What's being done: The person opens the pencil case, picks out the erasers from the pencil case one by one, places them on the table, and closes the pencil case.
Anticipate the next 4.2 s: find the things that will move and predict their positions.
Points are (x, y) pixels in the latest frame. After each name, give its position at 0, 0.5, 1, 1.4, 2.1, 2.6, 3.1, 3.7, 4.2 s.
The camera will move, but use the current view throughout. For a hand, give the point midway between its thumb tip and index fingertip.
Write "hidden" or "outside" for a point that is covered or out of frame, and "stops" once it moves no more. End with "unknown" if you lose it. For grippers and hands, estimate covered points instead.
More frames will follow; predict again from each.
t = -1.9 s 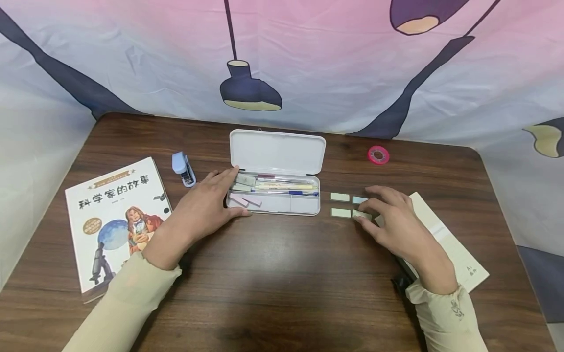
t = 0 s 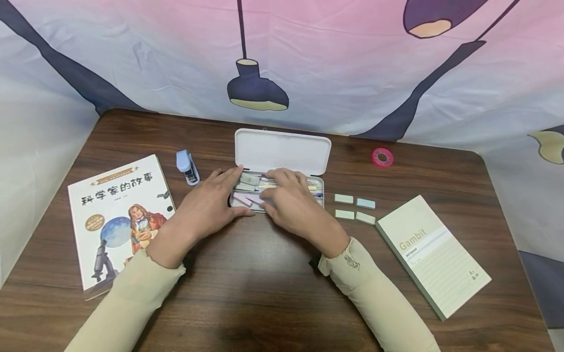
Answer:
pink eraser: (255, 200) (255, 200) (257, 198) (269, 198) (324, 211) (339, 224) (345, 225) (345, 229) (345, 230)
right hand: (253, 202) (251, 202) (254, 202) (266, 202) (323, 216) (337, 228) (343, 228) (344, 232) (343, 233)

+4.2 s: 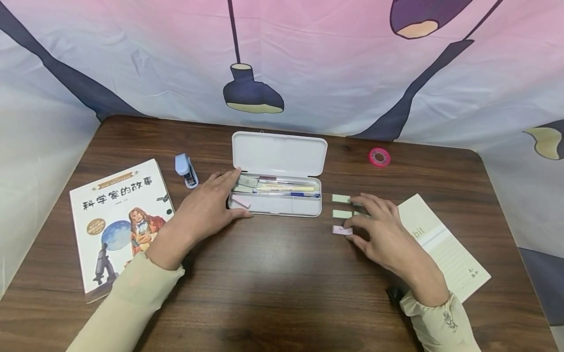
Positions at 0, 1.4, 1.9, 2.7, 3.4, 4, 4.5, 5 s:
pink eraser: (241, 201) (241, 201) (241, 201) (240, 200) (243, 200) (252, 202) (279, 207) (312, 210)
right hand: (341, 233) (254, 202) (238, 203) (237, 204) (239, 204) (249, 205) (276, 211) (310, 216)

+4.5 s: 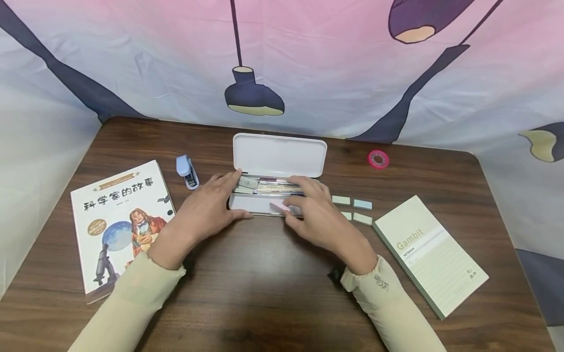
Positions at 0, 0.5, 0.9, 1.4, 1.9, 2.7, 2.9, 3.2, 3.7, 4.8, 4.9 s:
pink eraser: (279, 208) (312, 211) (354, 221) (363, 227) (364, 230) (363, 235) (363, 235) (363, 236) (363, 237) hidden hidden
right hand: (276, 212) (310, 217) (352, 228) (362, 234) (364, 236) (360, 239) (359, 239) (359, 240) (359, 241) (317, 214) (310, 210)

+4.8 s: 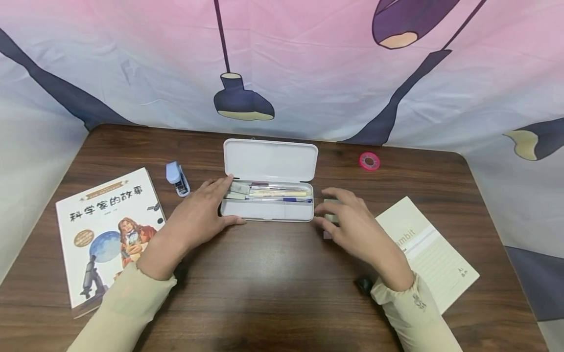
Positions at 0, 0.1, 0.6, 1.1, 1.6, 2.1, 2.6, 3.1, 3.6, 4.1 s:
right hand: (310, 218) (302, 213) (262, 202) (234, 197) stops

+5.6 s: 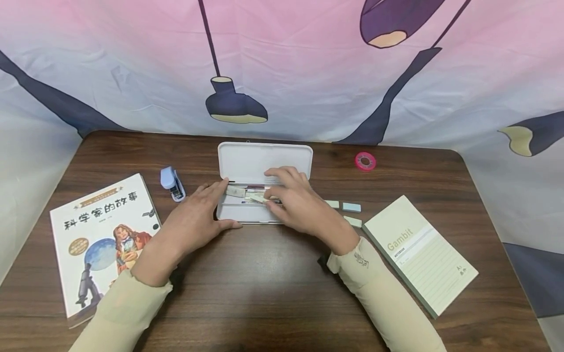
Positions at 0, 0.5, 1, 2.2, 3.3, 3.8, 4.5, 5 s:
pale green eraser: (258, 198) (289, 223) (322, 244) (327, 252) stops
right hand: (259, 202) (289, 226) (321, 247) (327, 256) (322, 251) (281, 209) (239, 192) (234, 191)

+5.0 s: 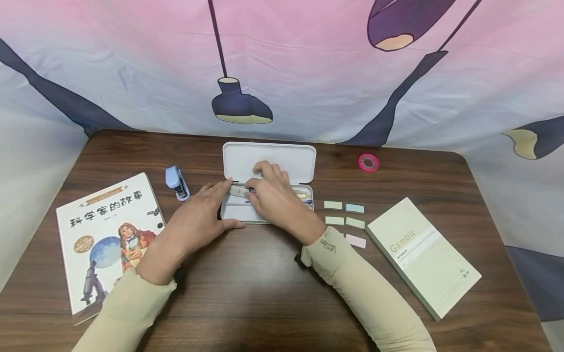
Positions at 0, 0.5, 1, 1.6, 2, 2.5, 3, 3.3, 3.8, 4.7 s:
grey-green eraser: (240, 192) (240, 191) (240, 193) (238, 193) (239, 193) (253, 198) (287, 213) (308, 225) (349, 241) (356, 250)
right hand: (238, 191) (237, 191) (237, 193) (238, 195) (238, 198) (253, 201) (288, 217) (312, 230) (352, 249) (359, 257)

